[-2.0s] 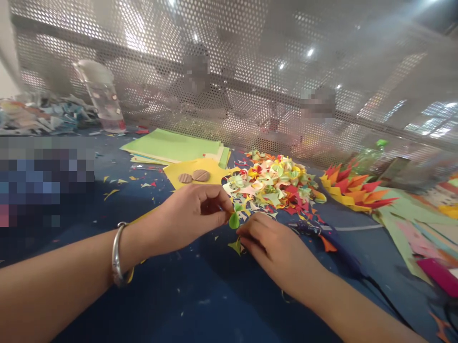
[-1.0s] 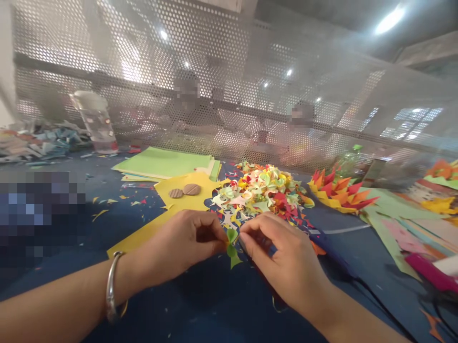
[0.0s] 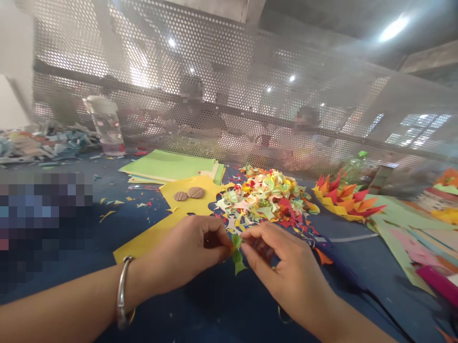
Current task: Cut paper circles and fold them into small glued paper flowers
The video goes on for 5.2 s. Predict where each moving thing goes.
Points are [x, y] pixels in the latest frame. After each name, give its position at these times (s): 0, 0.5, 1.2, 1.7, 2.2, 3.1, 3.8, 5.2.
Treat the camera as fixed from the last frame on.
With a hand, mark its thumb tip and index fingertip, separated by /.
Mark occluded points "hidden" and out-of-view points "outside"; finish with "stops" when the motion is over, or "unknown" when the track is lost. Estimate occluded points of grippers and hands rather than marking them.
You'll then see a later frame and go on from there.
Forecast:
small green paper flower: [236, 244] [236, 240] [234, 230] [229, 222] [257, 180] hidden hidden hidden
yellow paper sheet with scalloped edge: [192, 193] [192, 193] [192, 193] [192, 193] [192, 193] [192, 193] [194, 185] [236, 183]
brown cardboard circle template: [181, 196] [181, 196] [181, 196] [181, 196] [181, 196] [181, 196] [183, 193] [197, 207]
left hand: [228, 253]/[227, 253] [227, 248]/[225, 247] [228, 239]/[223, 240] [223, 223]/[219, 224] [255, 182]/[252, 182] [175, 185]/[173, 178] [185, 168]/[185, 168] [206, 164]/[205, 164]
right hand: [249, 248]/[242, 246] [249, 241]/[243, 237] [247, 240]/[244, 245] [241, 258]/[240, 270] [235, 278]/[231, 283] [234, 274]/[238, 287] [235, 272]/[239, 286] [257, 221]/[257, 225]

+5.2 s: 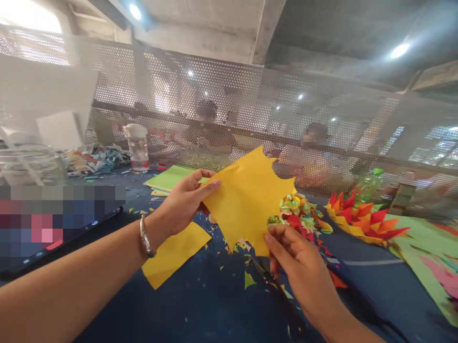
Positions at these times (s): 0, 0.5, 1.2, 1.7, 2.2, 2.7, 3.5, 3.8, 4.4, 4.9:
yellow paper sheet with scalloped edge: [247, 198] [259, 189] [234, 182] [253, 199] [252, 201] [252, 203] [253, 195] [266, 191] [242, 179] [243, 203]
brown cardboard circle template: hidden hidden [243, 249] [254, 244] [254, 245] [255, 247] [254, 241] [261, 239] [243, 216] [249, 239]
left hand: [221, 181]/[220, 181] [253, 216]/[254, 215] [238, 203]/[242, 197] [254, 225]/[256, 223] [259, 238]/[262, 231] [259, 240]/[266, 227] [259, 236]/[260, 227] [263, 236]/[266, 226] [249, 216]/[249, 210] [253, 236]/[257, 230]
right hand: [266, 233]/[265, 238] [266, 235]/[265, 240] [252, 247]/[263, 234] [261, 244]/[265, 243] [258, 252]/[262, 242] [258, 258]/[259, 243] [260, 244]/[264, 242] [267, 238]/[271, 245] [273, 283]/[273, 288] [265, 253]/[269, 264]

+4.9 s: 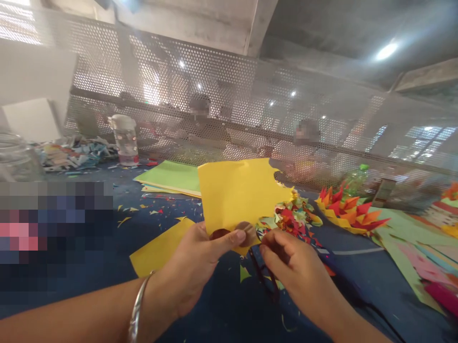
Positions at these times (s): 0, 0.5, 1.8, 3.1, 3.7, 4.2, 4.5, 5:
yellow paper sheet with scalloped edge: [240, 197] [246, 200] [240, 201] [237, 216] [241, 217] [240, 210] [238, 207] [238, 204]
brown cardboard circle template: [245, 233] [253, 240] [246, 239] [238, 239] [228, 226] [233, 231] stops
small dark scissors: [263, 264] [271, 265] [264, 243] [260, 244] [259, 243] [260, 243] [260, 241] [256, 240]
left hand: [250, 231]/[253, 225] [260, 239]/[263, 238] [250, 235]/[257, 234] [247, 234]/[244, 235] [238, 224]/[228, 228] [244, 230]/[236, 227] [245, 229]/[235, 224] [242, 226]/[233, 224]
right hand: [261, 247]/[264, 257] [258, 237]/[257, 246] [262, 235]/[264, 254] [257, 239]/[263, 258] [263, 236]/[262, 261] [261, 236]/[263, 259] [261, 237]/[266, 261] [259, 239]/[260, 260]

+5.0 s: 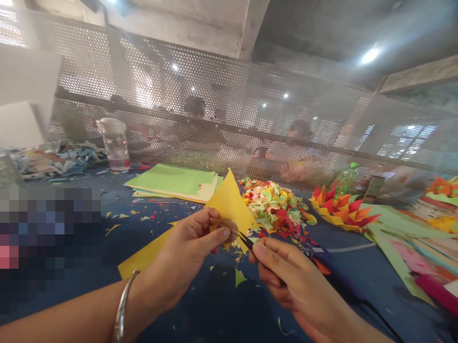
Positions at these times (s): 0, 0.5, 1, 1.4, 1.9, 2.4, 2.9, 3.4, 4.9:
yellow paper sheet with scalloped edge: [230, 207] [229, 209] [221, 204] [228, 206] [239, 207] [250, 206] [264, 209] [266, 212] [249, 251]
brown cardboard circle template: [226, 232] [231, 240] [227, 233] [232, 239] [233, 245] [231, 245] [232, 244] [231, 245] [231, 249]
left hand: [235, 229]/[226, 227] [240, 236]/[230, 230] [237, 230]/[231, 222] [239, 234]/[236, 228] [244, 243]/[236, 228] [243, 242]/[230, 237] [243, 241]/[226, 227] [241, 242]/[226, 220] [238, 245]/[233, 209]

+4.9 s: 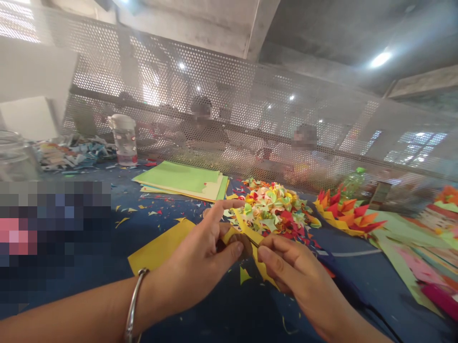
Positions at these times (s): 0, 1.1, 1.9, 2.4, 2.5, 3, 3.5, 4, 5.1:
yellow paper sheet with scalloped edge: [259, 248] [250, 263] stops
brown cardboard circle template: [240, 246] [246, 263] [250, 252] [245, 252] [245, 252] [240, 240] [243, 246] stops
small dark scissors: [256, 246] [266, 243] [273, 239] [269, 239] [268, 239] [259, 241] [257, 244] stops
left hand: [247, 242]/[241, 207] [257, 260]/[245, 231] [255, 248]/[252, 266] [257, 253]/[250, 267] [260, 248]/[251, 260] [250, 237]/[249, 250] [255, 244]/[254, 258] [254, 245]/[253, 256] [251, 249]/[242, 254]
right hand: [258, 246]/[264, 268] [254, 255]/[259, 263] [259, 245]/[264, 257] [256, 248]/[260, 258] [256, 248]/[259, 259] [263, 241]/[260, 270] [260, 245]/[265, 276] [259, 244]/[270, 278] [258, 247]/[272, 281]

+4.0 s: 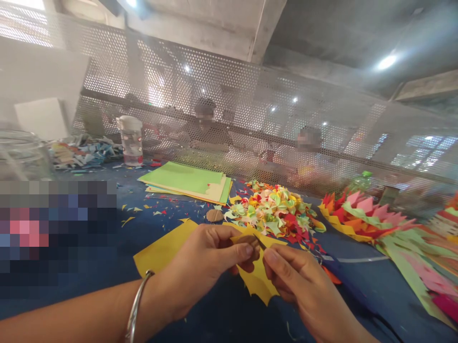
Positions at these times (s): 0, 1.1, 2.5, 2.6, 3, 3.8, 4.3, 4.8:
small dark scissors: [263, 247] [262, 249] [258, 255] stops
left hand: [259, 248]/[258, 259] [256, 251]/[248, 256] [245, 261]/[235, 261] [246, 261]/[237, 255] [245, 262]/[244, 265] [250, 262]/[249, 266] [254, 262]/[249, 262] [242, 264]/[235, 261]
right hand: [264, 247]/[275, 282] [263, 250]/[277, 285] [259, 255]/[276, 289] stops

